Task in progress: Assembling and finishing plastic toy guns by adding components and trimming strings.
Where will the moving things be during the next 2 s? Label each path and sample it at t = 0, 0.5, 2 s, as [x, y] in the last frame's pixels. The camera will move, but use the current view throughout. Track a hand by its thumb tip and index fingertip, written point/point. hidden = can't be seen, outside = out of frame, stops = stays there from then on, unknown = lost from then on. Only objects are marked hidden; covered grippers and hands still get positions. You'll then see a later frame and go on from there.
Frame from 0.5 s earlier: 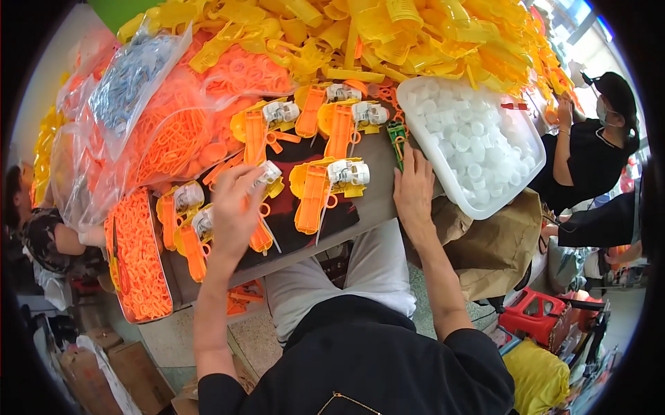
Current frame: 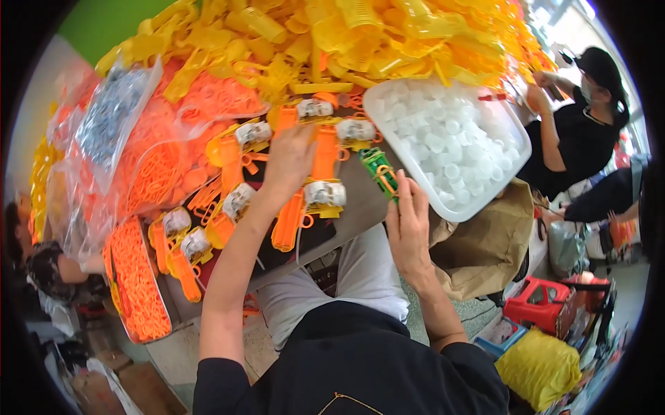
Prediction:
small green toy gun with orange parts: [380, 172] [241, 188] [118, 262]
left hand: [313, 145]/[312, 128] [269, 196]/[237, 164] [315, 256]/[323, 243]
right hand: [394, 204]/[402, 172] [308, 245]/[293, 210] [439, 130]/[442, 127]

